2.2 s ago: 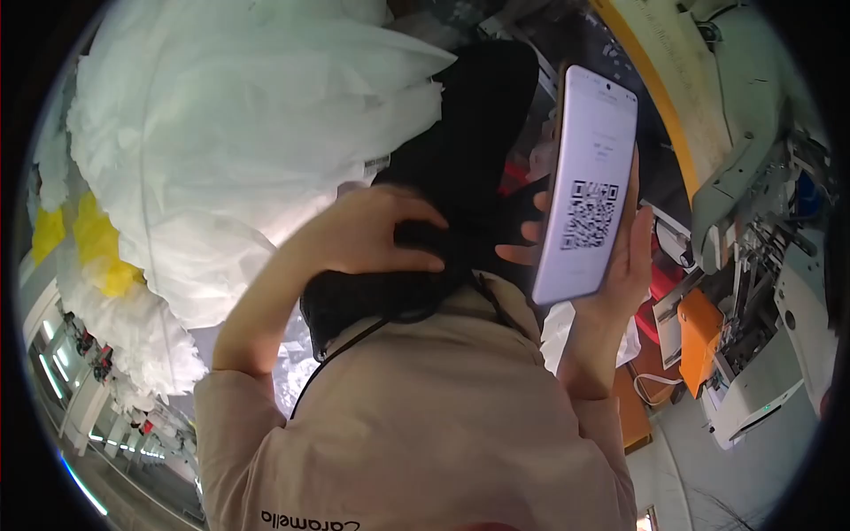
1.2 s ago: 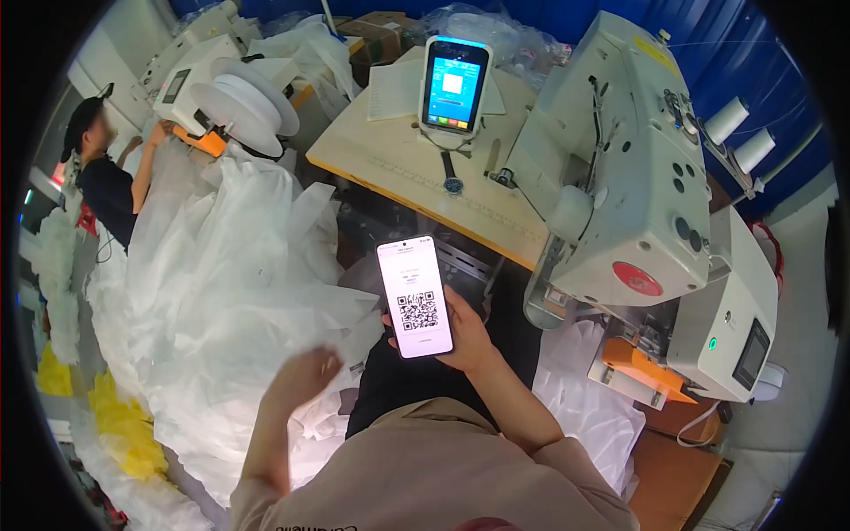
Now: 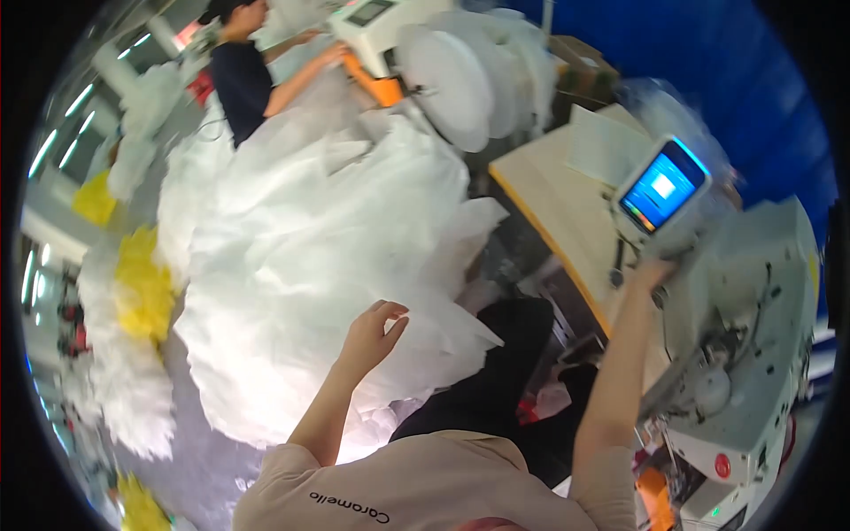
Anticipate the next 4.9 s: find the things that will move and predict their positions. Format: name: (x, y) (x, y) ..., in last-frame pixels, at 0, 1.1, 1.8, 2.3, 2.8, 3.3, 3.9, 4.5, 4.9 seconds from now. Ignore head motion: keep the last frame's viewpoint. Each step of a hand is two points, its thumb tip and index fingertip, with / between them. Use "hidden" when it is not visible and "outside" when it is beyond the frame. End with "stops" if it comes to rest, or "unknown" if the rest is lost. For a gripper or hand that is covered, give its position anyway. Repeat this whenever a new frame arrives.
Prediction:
translucent white fabric bag: hidden (417, 317) (475, 303) (437, 284) (453, 300) (524, 405) (479, 373) (540, 381) (538, 405)
left hand: (402, 322)/(402, 313) (507, 373)/(524, 339) (344, 147)/(335, 149) (358, 382)/(351, 359) (286, 263)/(290, 244) (497, 299)/(523, 288) (461, 473)/(461, 451) (534, 431)/(535, 424) (562, 427)/(569, 413)
right hand: (660, 246)/(669, 255) (488, 363)/(494, 338) (514, 413)/(547, 402) (451, 331)/(467, 318) (551, 354)/(558, 344) (561, 491)/(566, 488) (529, 442)/(539, 423) (535, 453)/(541, 445) (566, 493)/(559, 478)

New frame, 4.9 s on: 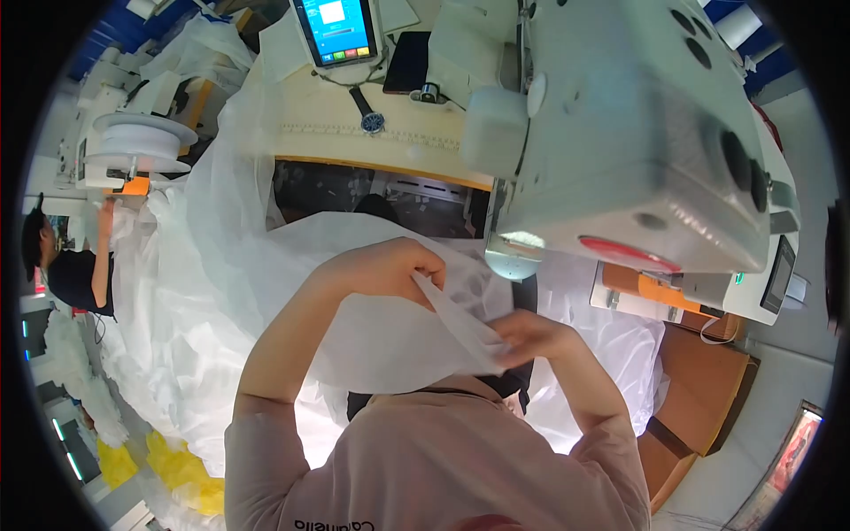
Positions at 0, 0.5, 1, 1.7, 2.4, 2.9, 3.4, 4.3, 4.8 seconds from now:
translucent white fabric bag: (372, 312) (431, 296) (402, 283) (383, 281) (501, 292) (406, 294) (394, 295) (476, 284) (479, 302)
left hand: (423, 311)/(424, 289) (407, 287)/(412, 285) (371, 228)/(370, 222) (260, 233)/(267, 215) (365, 217)/(383, 211) (358, 232)/(355, 221) (362, 334)/(349, 319) (375, 205)/(371, 194) (373, 261)/(382, 237)
right hand: (499, 372)/(480, 359) (581, 282)/(582, 265) (561, 255)/(577, 236) (567, 259)/(586, 241) (638, 298)/(646, 292) (667, 285)/(680, 284) (591, 246)/(600, 235) (593, 287)/(601, 260) (645, 289)/(650, 281)

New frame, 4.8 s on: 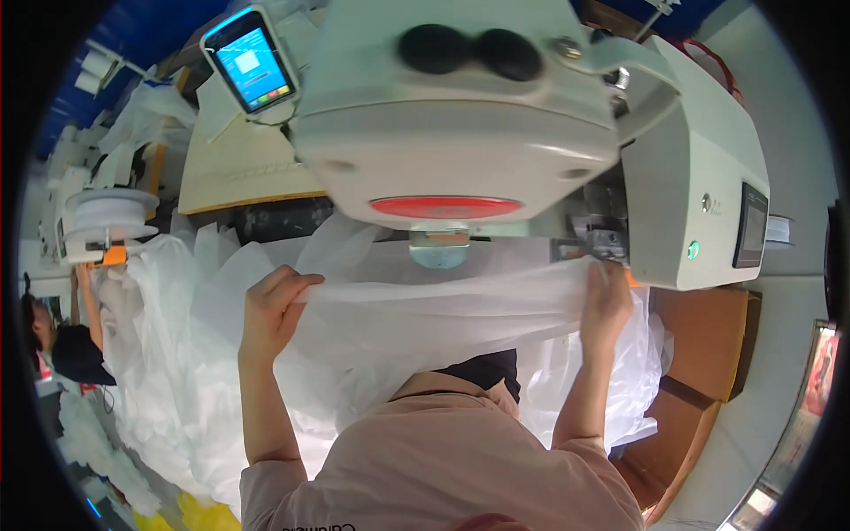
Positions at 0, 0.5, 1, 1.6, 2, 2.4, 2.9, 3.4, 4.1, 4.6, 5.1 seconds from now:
translucent white fabric bag: (425, 319) (422, 308) (375, 340) (359, 328) (428, 336) (432, 328) (344, 325) (419, 273) (486, 300) (471, 302) hidden
translucent white fabric bag: hidden hidden hidden hidden hidden hidden hidden (201, 340) (230, 346) (240, 348) (296, 339)
left hand: (321, 299)/(322, 276) (311, 249)/(313, 243) (327, 345)/(322, 353) (290, 289)/(287, 285) (304, 276)/(311, 264) (372, 254)/(378, 241) (219, 342)/(220, 346) (280, 318)/(237, 298) (254, 426)/(237, 423) (234, 436)/(218, 432) (242, 408)/(241, 415)
right hand: (604, 267)/(609, 257) (606, 240)/(613, 239) (520, 248)/(530, 232) (522, 225)/(521, 204) (566, 296)/(571, 284) (611, 272)/(622, 262) (487, 339)/(515, 297) (489, 314)/(503, 291) (541, 330)/(544, 318) (362, 300)/(364, 300) (491, 366)/(491, 358)

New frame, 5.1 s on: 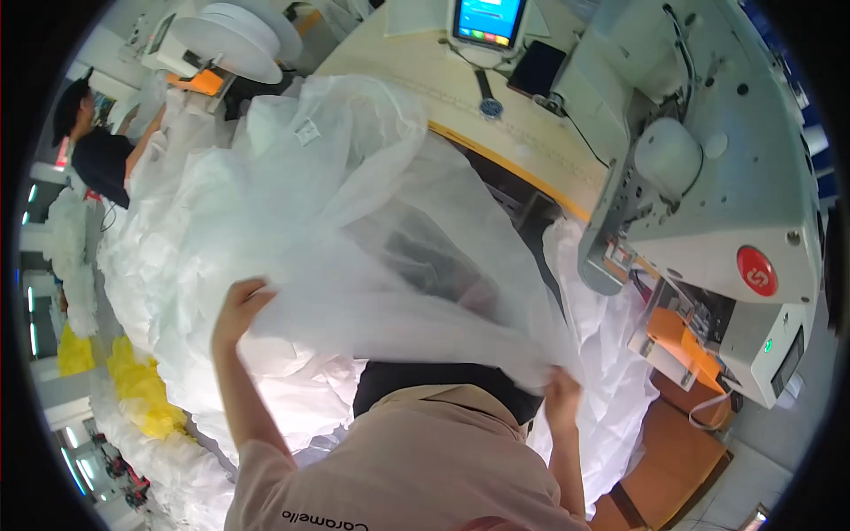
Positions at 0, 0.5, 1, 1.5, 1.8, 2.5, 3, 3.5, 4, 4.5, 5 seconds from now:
translucent white fabric bag: (385, 252) (300, 254) (311, 267) (311, 339) (320, 310) (464, 275) (529, 289) (491, 287) (463, 272) (541, 302) (562, 314)
left hand: (271, 290)/(265, 297) (216, 244)/(202, 230) (197, 300)/(192, 275) (204, 387)/(199, 372) (158, 298)/(148, 273) (443, 286)/(443, 272) (508, 204)/(523, 202) (435, 238)/(440, 229) (350, 212)/(358, 199) (405, 171)/(433, 152) (486, 194)/(498, 197)
right hand: (545, 377)/(548, 370) (303, 194)/(288, 164) (446, 234)/(452, 220) (404, 300)/(383, 274) (436, 310)/(426, 295) (517, 358)/(508, 350) (622, 278)/(620, 267) (657, 267)/(657, 256) (666, 267)/(674, 262) (646, 336)/(661, 324) (682, 329)/(692, 335)

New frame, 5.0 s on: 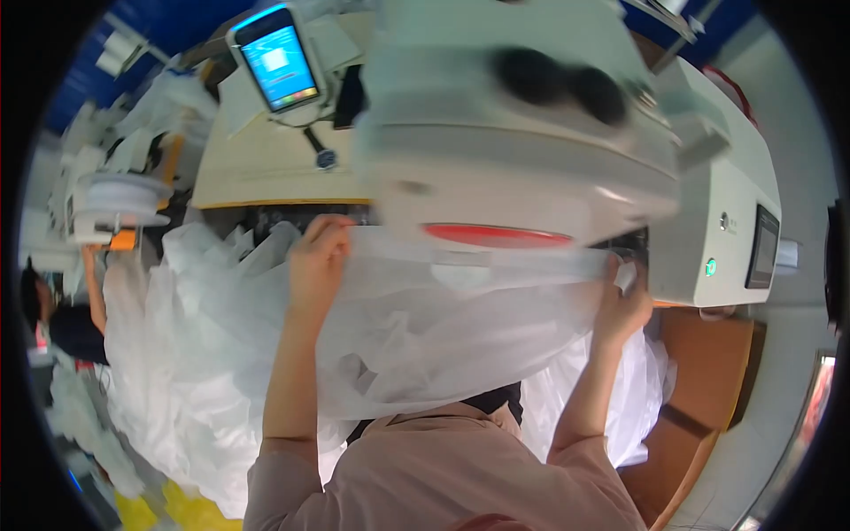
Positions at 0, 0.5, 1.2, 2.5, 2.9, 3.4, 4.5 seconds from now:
translucent white fabric bag: (452, 319) (382, 347) (328, 340) (368, 336) (386, 324) (361, 328) (439, 277)
left hand: (334, 248)/(341, 246) (304, 312)/(303, 307) (248, 331)/(240, 314) (306, 304)/(305, 294) (300, 317)/(300, 316) (263, 314)/(259, 301) (318, 307)/(289, 253)
right hand: (613, 262)/(630, 261) (560, 246)/(565, 227) (542, 245)/(546, 233) (560, 255)/(572, 234) (546, 240)/(555, 218) (531, 249)/(540, 236) (604, 238)/(635, 218)

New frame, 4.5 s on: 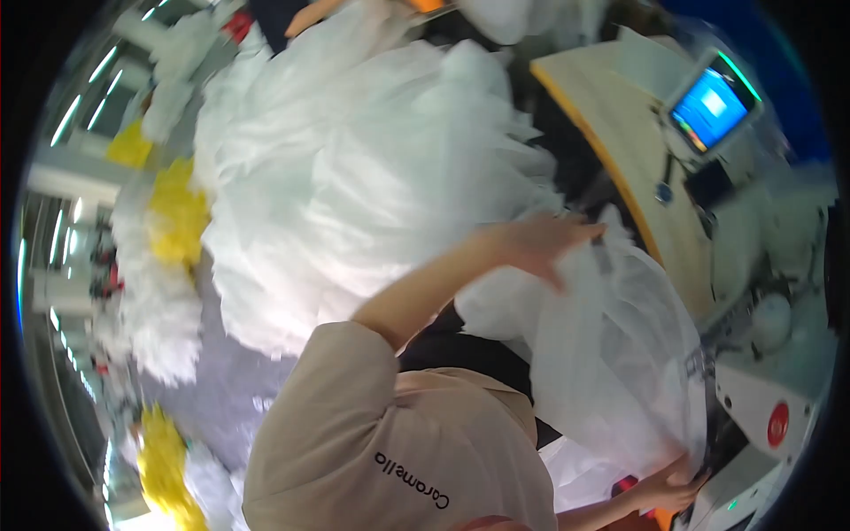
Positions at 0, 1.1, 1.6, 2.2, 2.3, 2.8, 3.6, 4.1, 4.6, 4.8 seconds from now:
translucent white fabric bag: (611, 352) (594, 383) (623, 432) hidden hidden hidden hidden hidden hidden hidden
translucent white fabric bag: hidden (461, 167) (470, 167) (577, 271) (589, 277) (614, 301) (584, 274) (570, 280) (627, 329) (636, 399)
left hand: (547, 270)/(587, 219) (362, 204)/(370, 191) (345, 236)/(365, 207) (583, 369)/(603, 367) (585, 386)/(602, 379) (601, 395)/(614, 383) (586, 339)/(584, 330) (513, 194)/(534, 182) (547, 170)/(562, 165) (603, 222)/(618, 223)
right hand: (690, 454)/(709, 465) (580, 492)/(590, 490) (544, 237)/(553, 210) (608, 413)/(611, 407) (606, 415)/(610, 405) (638, 426)/(643, 421) (673, 408)/(679, 405) (689, 407)/(700, 403) (674, 417)/(690, 416) (667, 469)/(668, 467)

